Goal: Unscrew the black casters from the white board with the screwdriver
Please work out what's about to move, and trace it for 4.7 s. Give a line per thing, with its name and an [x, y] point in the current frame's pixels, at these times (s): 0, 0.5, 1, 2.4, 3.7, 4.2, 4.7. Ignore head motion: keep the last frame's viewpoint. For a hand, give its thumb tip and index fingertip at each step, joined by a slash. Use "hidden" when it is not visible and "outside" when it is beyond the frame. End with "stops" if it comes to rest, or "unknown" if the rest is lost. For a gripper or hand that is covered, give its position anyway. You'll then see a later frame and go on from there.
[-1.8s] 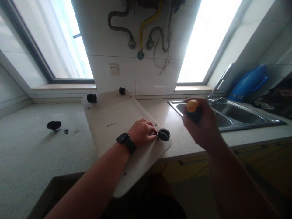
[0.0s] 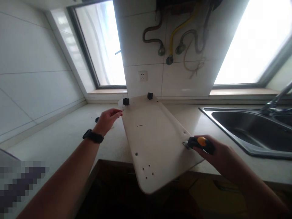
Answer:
yellow and black screwdriver: [205, 144] [204, 144] [204, 144] [192, 129] [210, 131] hidden hidden
black caster: [192, 143] [191, 143] [190, 143] [174, 134] [87, 122] [90, 125] [86, 127]
left hand: [121, 113]/[121, 112] [105, 127]/[104, 126] [122, 148]/[125, 161] [122, 145]/[119, 154] [94, 124]/[91, 125] [97, 128]/[93, 130] [91, 126]/[80, 121]

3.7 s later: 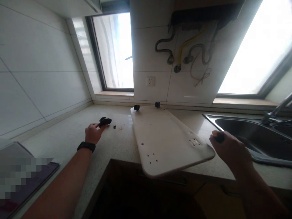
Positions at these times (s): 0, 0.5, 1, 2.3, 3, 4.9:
yellow and black screwdriver: [219, 137] hidden hidden [211, 145] [196, 130] [200, 132]
white board: [166, 139] [166, 139] [166, 139] [168, 138] [166, 135] [152, 139]
left hand: [106, 125]/[102, 125] [106, 128]/[101, 130] [103, 126]/[92, 121] [163, 176]/[182, 163] [155, 175]/[175, 162] [124, 142]/[113, 164]

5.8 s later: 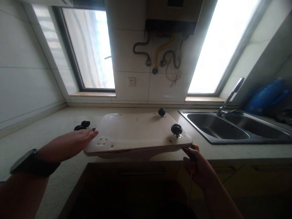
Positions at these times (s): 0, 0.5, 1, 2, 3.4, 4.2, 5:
yellow and black screwdriver: [193, 156] [193, 162] [190, 174] [181, 154] [167, 162] [127, 107] [135, 109]
white board: [138, 131] [136, 131] [140, 132] [142, 132] [139, 131] [130, 127] [130, 127]
left hand: [94, 135]/[97, 135] [128, 162]/[139, 147] [120, 143]/[127, 133] [124, 143]/[121, 127] [125, 142]/[133, 138] [124, 138]/[129, 139] [131, 137]/[137, 137]
right hand: [187, 147]/[186, 148] [184, 156]/[185, 159] [180, 170]/[182, 173] [176, 147]/[175, 153] [158, 162]/[159, 159] [120, 102]/[128, 94] [129, 105]/[135, 97]

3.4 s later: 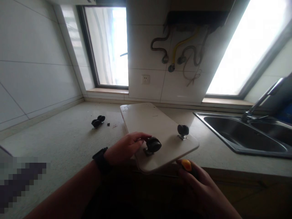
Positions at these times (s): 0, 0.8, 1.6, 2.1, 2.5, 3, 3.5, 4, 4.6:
yellow and black screwdriver: [190, 168] [154, 105] [160, 108] [161, 107] [163, 108] [163, 107] [156, 109] [155, 111] [156, 108]
white board: [155, 131] [148, 126] stops
left hand: [145, 142]/[153, 138] [144, 137]/[149, 139] [152, 137]/[156, 137] [155, 134]/[159, 134] [154, 135]/[159, 133] [154, 135]/[159, 134] [154, 136]/[157, 135] [155, 139]/[157, 139] [156, 137]/[153, 135]
right hand: [181, 167]/[180, 163] [148, 99]/[155, 91] [155, 103]/[161, 95] [156, 103]/[162, 96] [159, 103]/[167, 98] [158, 103]/[166, 98] [150, 103]/[159, 102] [150, 111]/[151, 103] [153, 110]/[155, 95]

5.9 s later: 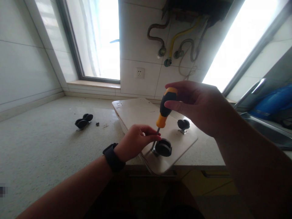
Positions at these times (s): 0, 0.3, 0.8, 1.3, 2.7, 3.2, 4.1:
right hand: [165, 104]/[164, 88] [162, 106]/[165, 92] [166, 111]/[163, 89] [159, 106]/[166, 90] [163, 107]/[166, 89] [163, 107]/[166, 90] [184, 109]/[188, 85]

